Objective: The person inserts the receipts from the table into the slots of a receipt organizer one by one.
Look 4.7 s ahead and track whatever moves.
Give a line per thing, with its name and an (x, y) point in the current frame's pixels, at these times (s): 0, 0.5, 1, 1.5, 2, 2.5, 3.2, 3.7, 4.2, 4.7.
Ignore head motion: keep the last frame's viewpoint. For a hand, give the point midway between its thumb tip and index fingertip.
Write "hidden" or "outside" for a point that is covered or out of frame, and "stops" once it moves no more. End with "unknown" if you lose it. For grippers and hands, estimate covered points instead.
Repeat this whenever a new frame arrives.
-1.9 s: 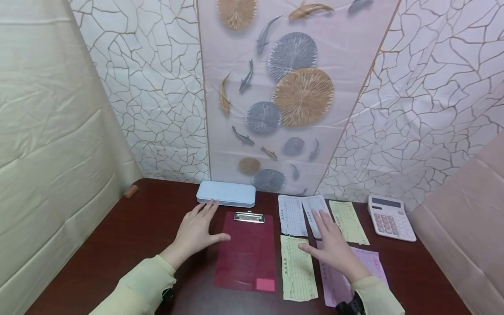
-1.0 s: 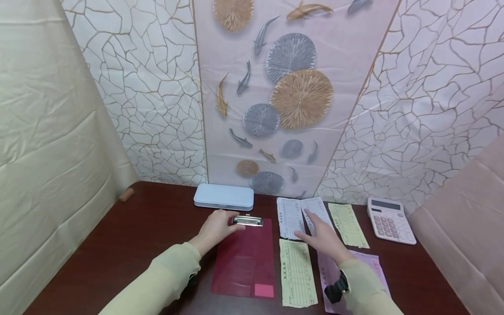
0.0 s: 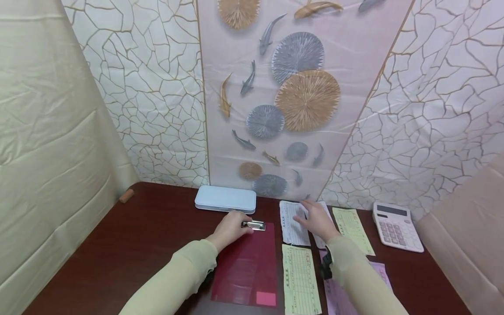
white paper receipt: (293, 223) (293, 223) (293, 223) (293, 223) (291, 223) (292, 223) (293, 214) (289, 222) (273, 242) (259, 249)
right hand: (301, 208) (298, 206) (297, 206) (297, 206) (296, 207) (302, 202) (316, 203) (315, 217) (300, 241) (286, 249)

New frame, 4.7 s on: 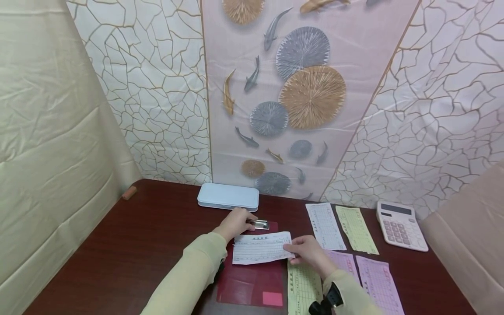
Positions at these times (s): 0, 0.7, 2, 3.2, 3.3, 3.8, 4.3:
white paper receipt: (262, 248) (254, 244) (256, 239) stops
right hand: (289, 247) (276, 242) (280, 236) (278, 232) (278, 232) (282, 232) (287, 229)

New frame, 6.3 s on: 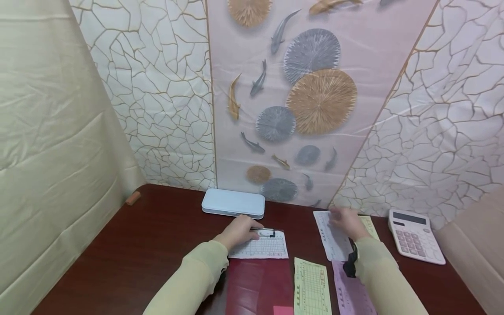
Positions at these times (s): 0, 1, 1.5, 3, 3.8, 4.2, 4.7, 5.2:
white paper receipt: (332, 235) (329, 235) (324, 235) (321, 230) (321, 230) (313, 234) (298, 250) (285, 257)
right hand: (333, 215) (333, 215) (333, 216) (347, 220) (350, 226) (341, 231) (325, 245) (312, 252)

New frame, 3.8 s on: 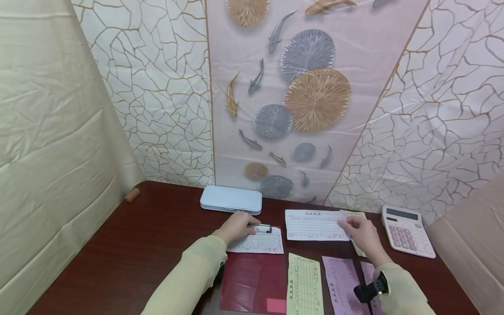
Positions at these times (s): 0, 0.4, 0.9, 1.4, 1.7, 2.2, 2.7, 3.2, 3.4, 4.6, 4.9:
white paper receipt: (317, 225) (309, 228) (294, 244) (281, 251) (274, 251) (263, 250) (256, 248) (256, 246) (257, 245) (259, 239) (258, 239)
right hand: (344, 222) (336, 226) (321, 239) (308, 246) (301, 246) (290, 247) (283, 245) (279, 243) stops

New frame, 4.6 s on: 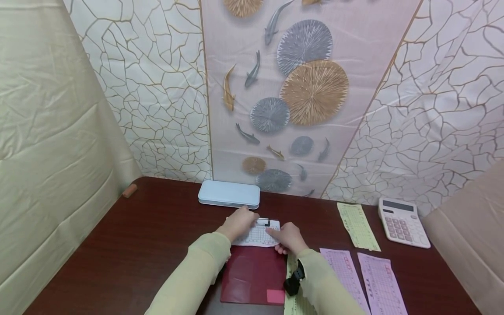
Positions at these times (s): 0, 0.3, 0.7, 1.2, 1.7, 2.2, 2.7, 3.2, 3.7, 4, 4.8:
yellow paper receipt: (358, 227) (358, 227) (358, 227) (358, 227) (358, 227) (358, 227) (358, 227) (349, 225) (344, 224) (339, 225) (338, 226)
right hand: (276, 235) (276, 236) (277, 237) (287, 227) (303, 225) (329, 221) (347, 214) (356, 212) (351, 211) (354, 214) (357, 214)

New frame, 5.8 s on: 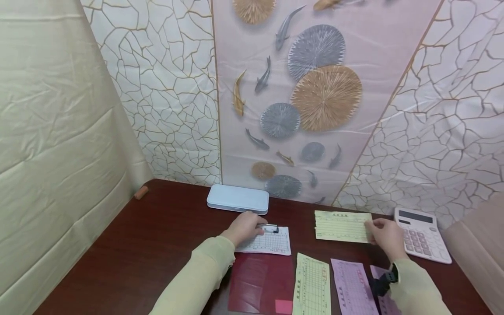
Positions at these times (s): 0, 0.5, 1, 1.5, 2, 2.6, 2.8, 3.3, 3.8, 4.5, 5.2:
yellow paper receipt: (344, 227) (336, 224) (327, 224) (315, 235) (295, 247) (277, 251) (272, 251) (266, 248) (264, 246) (266, 245) (267, 240)
right hand: (371, 224) (362, 224) (354, 227) (342, 237) (321, 246) (304, 248) (301, 248) (294, 243) (291, 243) (285, 242) (284, 242)

